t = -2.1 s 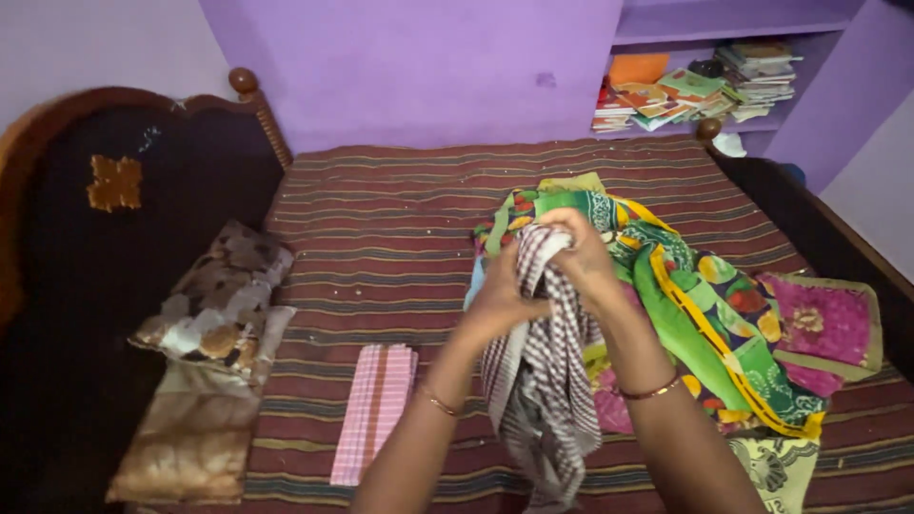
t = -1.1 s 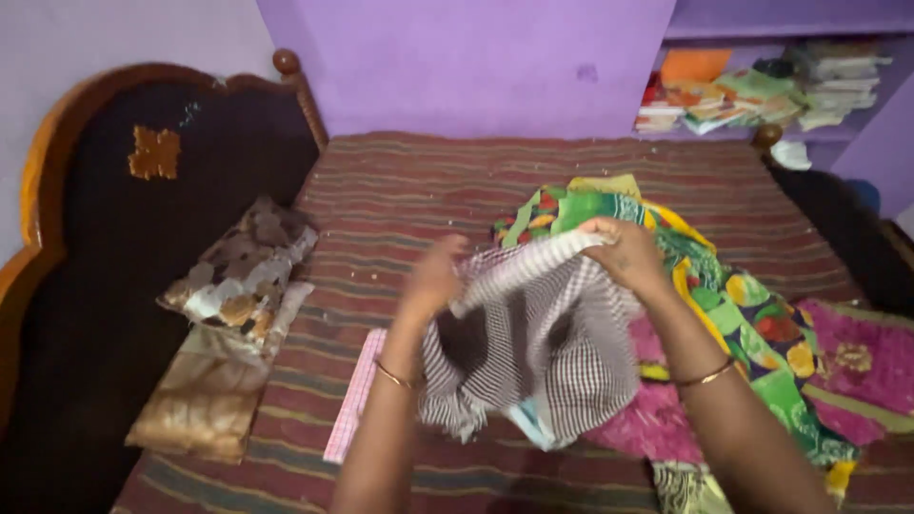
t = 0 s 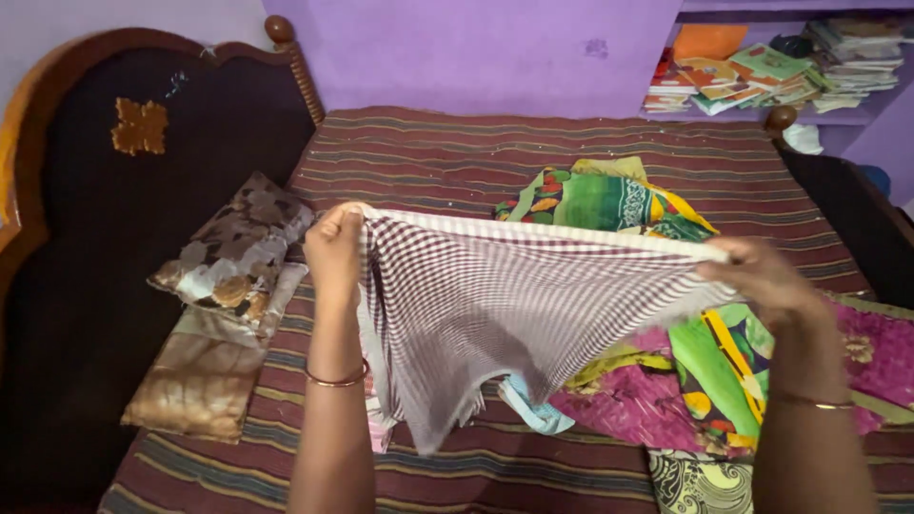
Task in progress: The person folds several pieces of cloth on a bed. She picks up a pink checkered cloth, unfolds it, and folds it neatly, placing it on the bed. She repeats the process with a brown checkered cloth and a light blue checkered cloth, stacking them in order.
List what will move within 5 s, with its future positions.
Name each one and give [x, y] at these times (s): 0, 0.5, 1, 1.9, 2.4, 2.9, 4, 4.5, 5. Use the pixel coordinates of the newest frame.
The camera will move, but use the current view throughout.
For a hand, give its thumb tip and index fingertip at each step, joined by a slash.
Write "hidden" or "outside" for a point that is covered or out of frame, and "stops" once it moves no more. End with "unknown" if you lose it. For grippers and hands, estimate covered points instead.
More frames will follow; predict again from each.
brown and white checkered cloth: [493, 293] [519, 286] [563, 295] [535, 349] [567, 306] [544, 316] [541, 324] [491, 322] [496, 347]
left hand: [358, 213]/[370, 213] [433, 230]/[443, 231] [507, 289]/[502, 288] [540, 265]/[544, 256] [515, 283]/[512, 281] [381, 300]/[384, 302] [428, 299]/[426, 302] [440, 248]/[441, 242] [504, 270]/[512, 262]
right hand: [707, 274]/[699, 271] [640, 227]/[635, 215] [641, 212]/[647, 210] [586, 242]/[577, 242] [667, 197]/[650, 180] [745, 217]/[719, 208] [636, 252]/[610, 236] [518, 225]/[518, 206] [525, 280]/[517, 263]

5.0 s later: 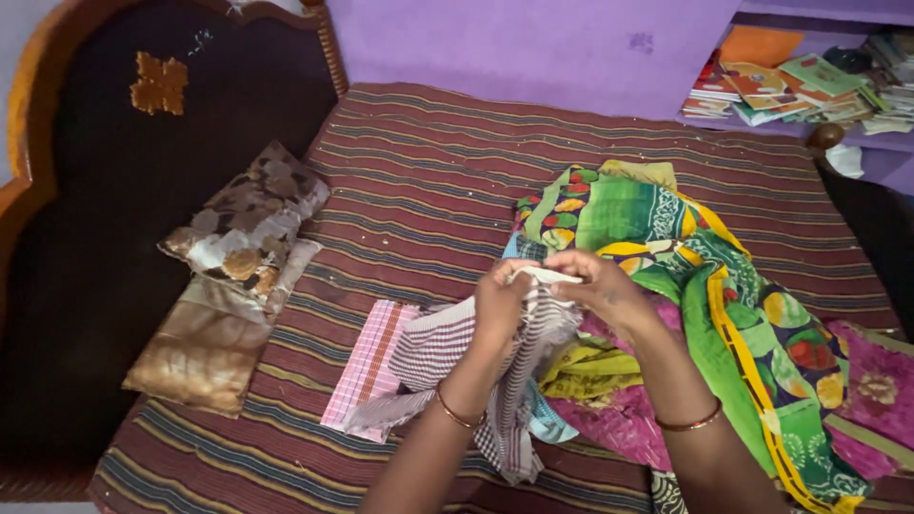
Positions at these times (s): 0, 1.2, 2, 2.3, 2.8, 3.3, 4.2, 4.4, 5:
brown and white checkered cloth: [514, 357] [526, 365] [526, 364] [558, 344] [611, 328] [599, 300] [606, 293] [597, 272] [550, 256]
left hand: [531, 277]/[540, 270] [550, 267]/[556, 259] [565, 277]/[572, 262] [567, 274]/[560, 271] [455, 297]/[442, 281] [317, 216]/[315, 210] [311, 187]/[317, 184] [239, 138]/[254, 146] [138, 121]/[124, 127]
right hand: [553, 291]/[546, 272] [564, 271]/[561, 262] [601, 240]/[593, 236] [682, 196]/[668, 184] [911, 203]/[901, 197] outside/[906, 224] outside outside outside/[912, 239]

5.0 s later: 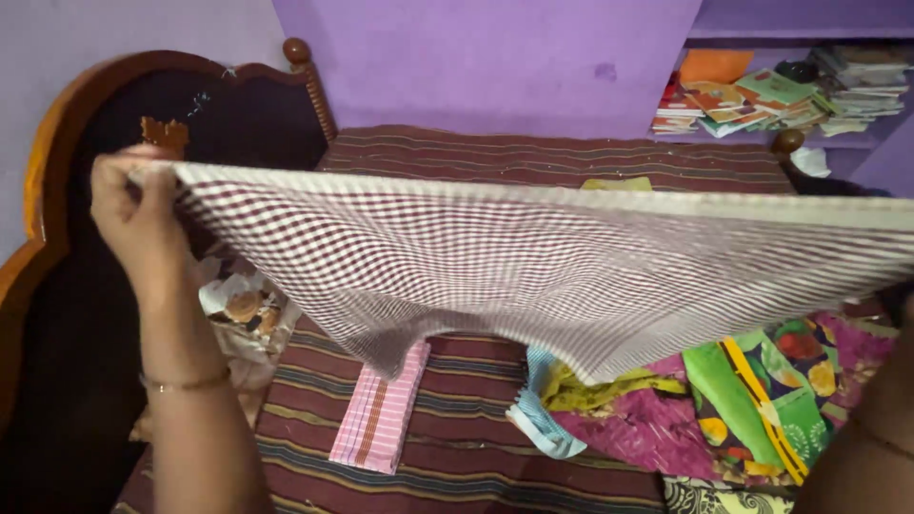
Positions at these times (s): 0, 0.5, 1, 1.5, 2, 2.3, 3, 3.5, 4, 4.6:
brown and white checkered cloth: [528, 264] [541, 318] [519, 343] [525, 358] [541, 348] [506, 345] [489, 382] [449, 342] [473, 410] [476, 389]
left hand: [164, 174]/[153, 180] [277, 215]/[282, 215] [526, 241]/[533, 239] [554, 285]/[553, 229] [424, 299]/[411, 290] [366, 276]/[365, 265] [304, 353]/[300, 341] [347, 276]/[343, 276] [386, 507]/[383, 502] [415, 401]/[412, 398]
right hand: [861, 211]/[855, 224] [783, 218]/[792, 231] [541, 244]/[537, 233] [557, 260]/[544, 247] [680, 223]/[669, 211] [653, 252]/[643, 241] [732, 288]/[734, 281] [637, 269]/[634, 266] [626, 506]/[621, 508] [565, 412]/[564, 417]

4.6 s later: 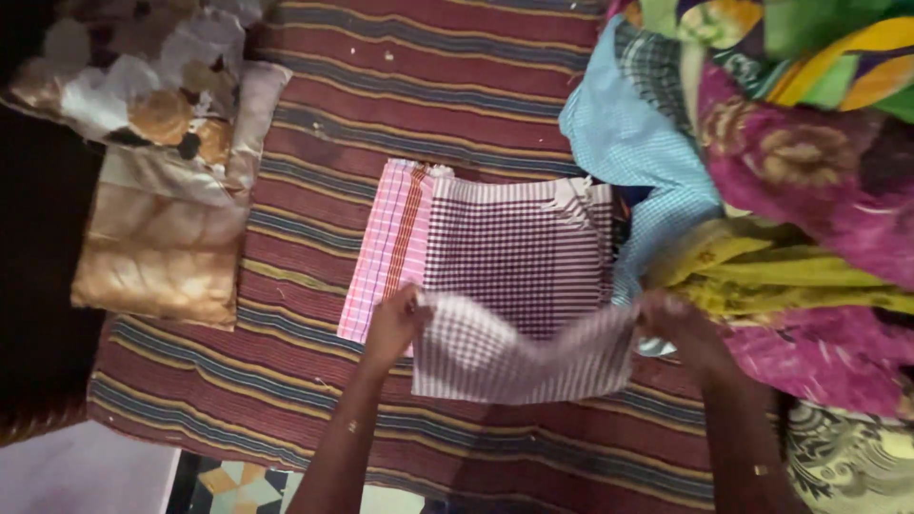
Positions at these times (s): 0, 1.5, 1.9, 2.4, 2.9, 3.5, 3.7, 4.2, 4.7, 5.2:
brown and white checkered cloth: [520, 286] [517, 232] [518, 291] [526, 337] [533, 288] [519, 292] [523, 294] [445, 229] [338, 202] [396, 414]
left hand: [430, 311]/[426, 306] [460, 334]/[487, 307] [470, 382]/[483, 368] [459, 382]/[471, 378] [490, 303]/[495, 271] [452, 336]/[417, 335] [456, 338]/[443, 337] [411, 340]/[401, 318] [408, 320]/[403, 315] [420, 301]/[385, 284]
right hand: [653, 316]/[648, 320] [560, 348]/[544, 319] [599, 389]/[584, 369] [605, 389]/[595, 376] [567, 306]/[566, 278] [614, 335]/[634, 321] [594, 360]/[600, 348] [563, 245]/[549, 233] [447, 198]/[459, 176] [408, 248]/[409, 210]

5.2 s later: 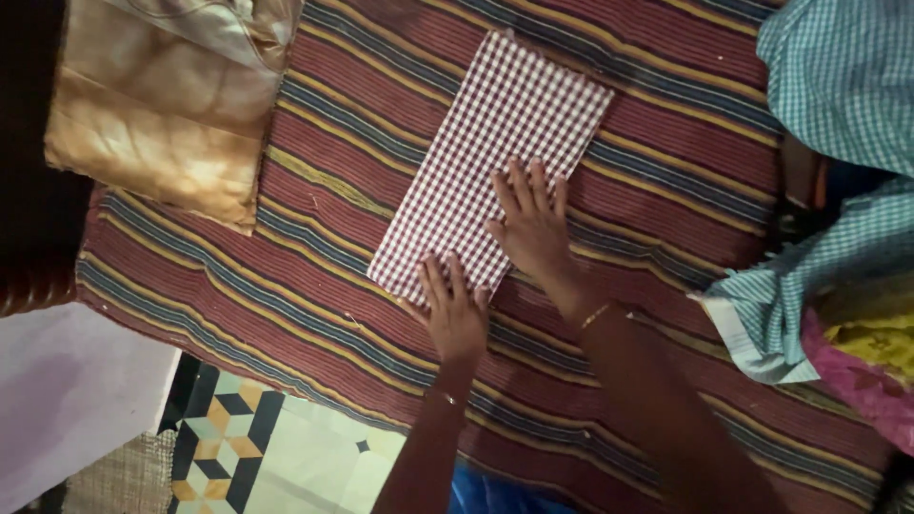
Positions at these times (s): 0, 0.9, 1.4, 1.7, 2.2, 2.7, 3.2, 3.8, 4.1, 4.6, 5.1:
light blue checkered cloth: [843, 186] [769, 170] [913, 319] outside [720, 313] [616, 258] [673, 326] [793, 296] [767, 248] hidden outside
left hand: [481, 286]/[444, 257] [668, 371]/[629, 306] [768, 460]/[760, 435] outside outside outside/[858, 503] outside outside outside outside unknown
right hand: [483, 218]/[497, 168] [688, 344]/[699, 338] outside/[897, 508] outside [897, 414]/outside outside outside outside outside unknown

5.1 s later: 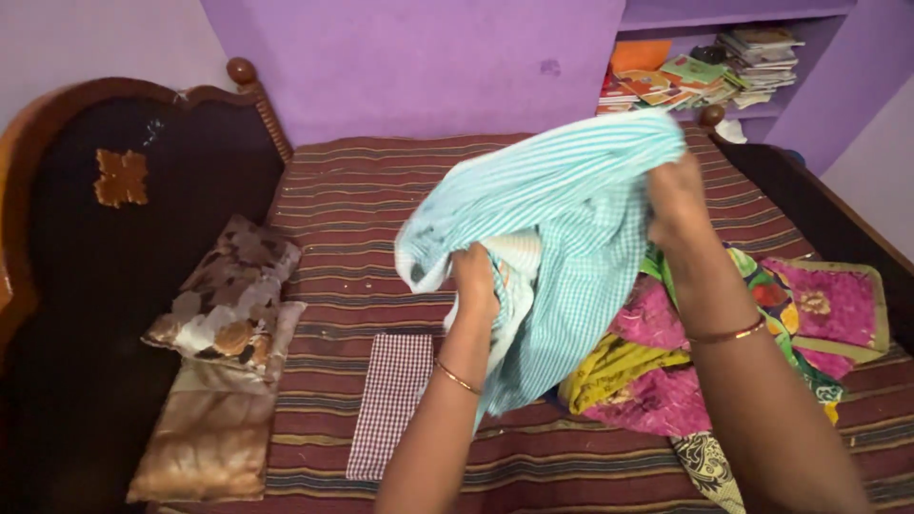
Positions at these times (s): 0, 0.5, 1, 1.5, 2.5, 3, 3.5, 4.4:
light blue checkered cloth: [550, 236] [548, 222] [573, 274] [546, 298] [586, 294] [588, 282] [573, 284] [595, 295]
left hand: [484, 235]/[479, 217] [487, 210]/[473, 201] [553, 260]/[516, 242] [498, 220]/[476, 213] [576, 215]/[578, 197] [535, 267]/[520, 236] [564, 228]/[566, 220] [596, 221]/[592, 218]
right hand: [634, 146]/[626, 136] [668, 140]/[672, 120] [618, 204]/[611, 160] [581, 298]/[572, 273] [617, 247]/[602, 221] [647, 204]/[645, 189] [636, 235]/[633, 222] [629, 246]/[619, 202]

